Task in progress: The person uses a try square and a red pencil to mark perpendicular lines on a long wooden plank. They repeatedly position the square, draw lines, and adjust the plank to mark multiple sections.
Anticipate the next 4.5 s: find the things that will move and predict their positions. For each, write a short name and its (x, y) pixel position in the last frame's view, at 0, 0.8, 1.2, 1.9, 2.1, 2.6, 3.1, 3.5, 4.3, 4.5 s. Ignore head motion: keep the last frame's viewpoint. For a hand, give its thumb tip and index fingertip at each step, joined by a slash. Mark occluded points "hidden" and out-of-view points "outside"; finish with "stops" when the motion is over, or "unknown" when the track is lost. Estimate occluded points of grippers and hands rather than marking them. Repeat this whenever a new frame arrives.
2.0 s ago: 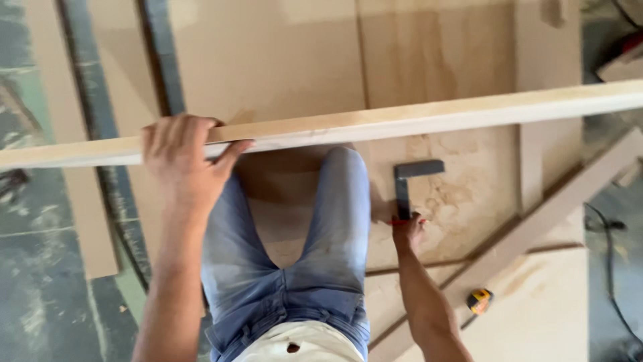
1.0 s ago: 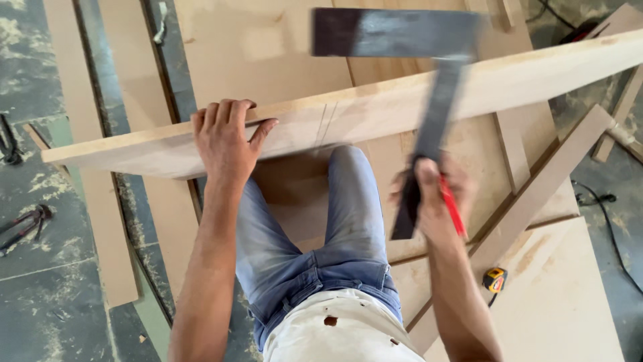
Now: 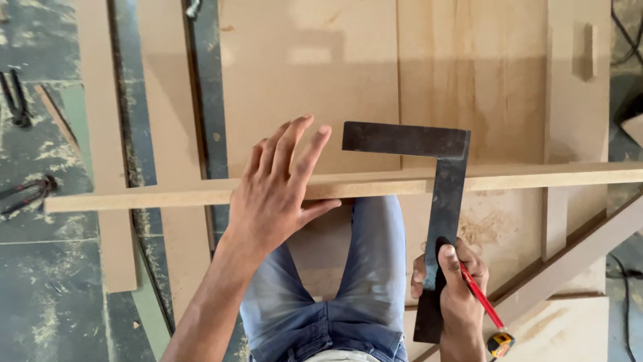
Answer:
long wide pale wooden plank: (362, 185) (414, 204) (435, 203) (431, 201) (431, 199) (427, 198) stops
black metal try square: (447, 196) (372, 233) stops
red pencil: (480, 297) (408, 280) (452, 265) (427, 252) (424, 248) (422, 255) (421, 251) (421, 249) (418, 253) (417, 246)
left hand: (339, 208)/(322, 130) (333, 194)/(316, 149) (331, 186)/(323, 152) (331, 187)/(323, 156) stops
right hand: (447, 242)/(427, 255) (381, 248)/(361, 250) (441, 238)/(441, 214) (420, 242)/(420, 227) (414, 236)/(416, 221) (414, 241)/(413, 227) (414, 241)/(414, 223) stops

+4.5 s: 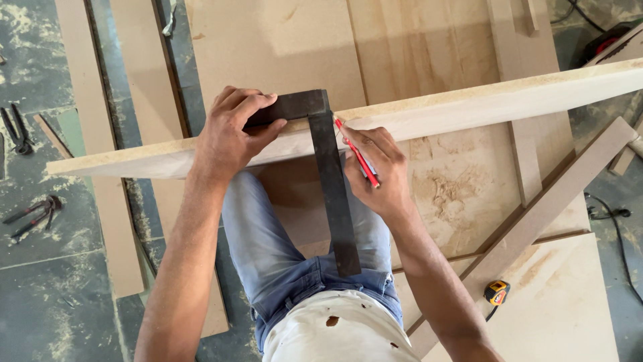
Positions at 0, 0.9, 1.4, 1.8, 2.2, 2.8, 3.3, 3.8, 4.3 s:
red pencil: (357, 152) (364, 156) (360, 154) (368, 167) (383, 159) (384, 161) (378, 158) stops
right hand: (355, 154)/(346, 128) (362, 156)/(352, 131) (354, 151)/(346, 126) (367, 165)/(352, 142) (382, 154)/(373, 134) (383, 160)/(375, 139) (380, 159)/(369, 136) (378, 158)/(367, 132) (377, 155)/(364, 131)

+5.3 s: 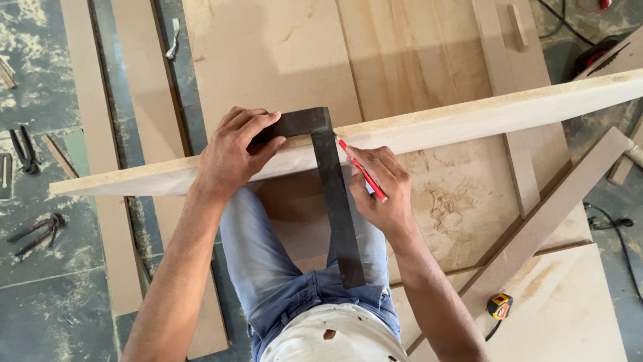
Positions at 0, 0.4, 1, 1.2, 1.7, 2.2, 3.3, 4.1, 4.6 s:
black metal try square: (329, 172) (328, 172) (329, 171) (328, 173) (328, 174) (328, 173) (324, 169) (311, 174) (318, 174)
red pencil: (362, 169) (356, 165) (361, 165) (360, 166) (360, 166) (360, 162) (368, 182) (345, 215) (373, 185)
left hand: (283, 140)/(277, 117) (282, 139)/(275, 115) (282, 139)/(275, 115) (281, 138)/(275, 115) (280, 138)/(274, 115) (281, 138)/(275, 115) (278, 134)/(268, 116) (263, 118)/(252, 125) (273, 129)/(260, 118)
right hand: (360, 169)/(349, 146) (355, 166)/(346, 141) (361, 166)/(350, 142) (360, 167)/(349, 141) (358, 167)/(350, 144) (358, 163)/(349, 139) (367, 187)/(362, 161) (326, 202)/(316, 204) (375, 184)/(364, 164)

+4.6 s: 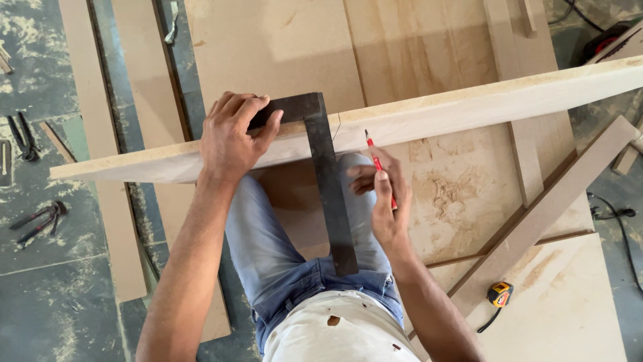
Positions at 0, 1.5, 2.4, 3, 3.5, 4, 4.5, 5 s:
long wide pale wooden plank: (360, 131) (353, 124) (353, 128) (350, 128) (348, 126) stops
black metal try square: (323, 159) (416, 187) (400, 235) (395, 244) stops
red pencil: (380, 170) (435, 237) (421, 248) (376, 46) (374, 44) (377, 42) stops
left hand: (277, 112)/(264, 100) (244, 76)/(241, 72) (249, 90)/(249, 92) (248, 80)/(246, 86) (248, 76)/(245, 80) stops
right hand: (381, 169)/(370, 149) (407, 227)/(423, 230) (395, 245)/(411, 241) (363, 51)/(359, 41) (362, 53)/(362, 48) (363, 51)/(362, 47) (364, 46)/(362, 46) (366, 47)/(361, 45)

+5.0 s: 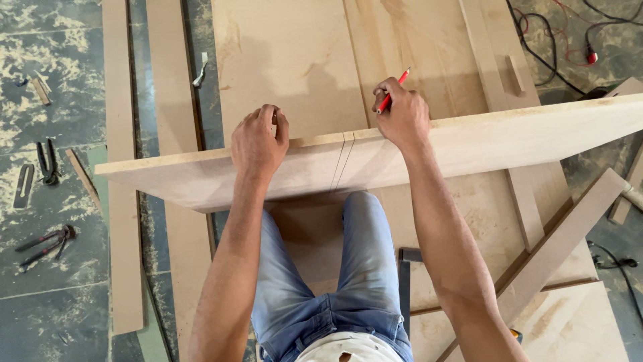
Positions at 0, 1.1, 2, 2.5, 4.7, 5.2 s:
long wide pale wooden plank: (362, 160) (360, 159) (361, 159) (361, 159) (343, 169) (341, 168)
left hand: (278, 113)/(276, 118) (279, 112)/(275, 119) (278, 110)/(275, 116) (277, 111)/(275, 116) (289, 109)/(287, 117) (290, 107)/(289, 118)

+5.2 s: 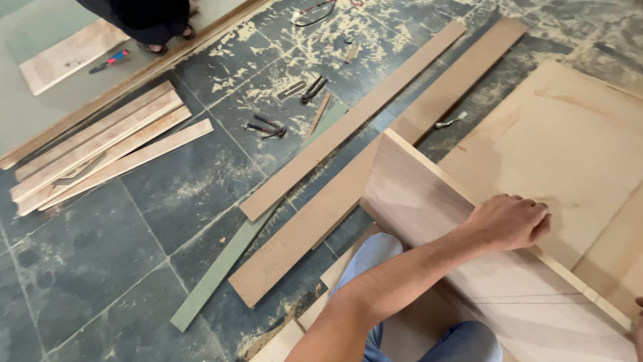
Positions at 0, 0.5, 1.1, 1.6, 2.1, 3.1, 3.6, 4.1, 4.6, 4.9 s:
long wide pale wooden plank: (532, 305) (538, 306) (548, 312) (574, 328) (569, 325) (564, 322) (567, 322) stops
left hand: (545, 221)/(529, 226) (545, 222)/(529, 225) (536, 227)/(534, 225) (541, 215)/(529, 217) (538, 219)/(527, 220) (539, 217)/(522, 221) (541, 213)/(522, 216) stops

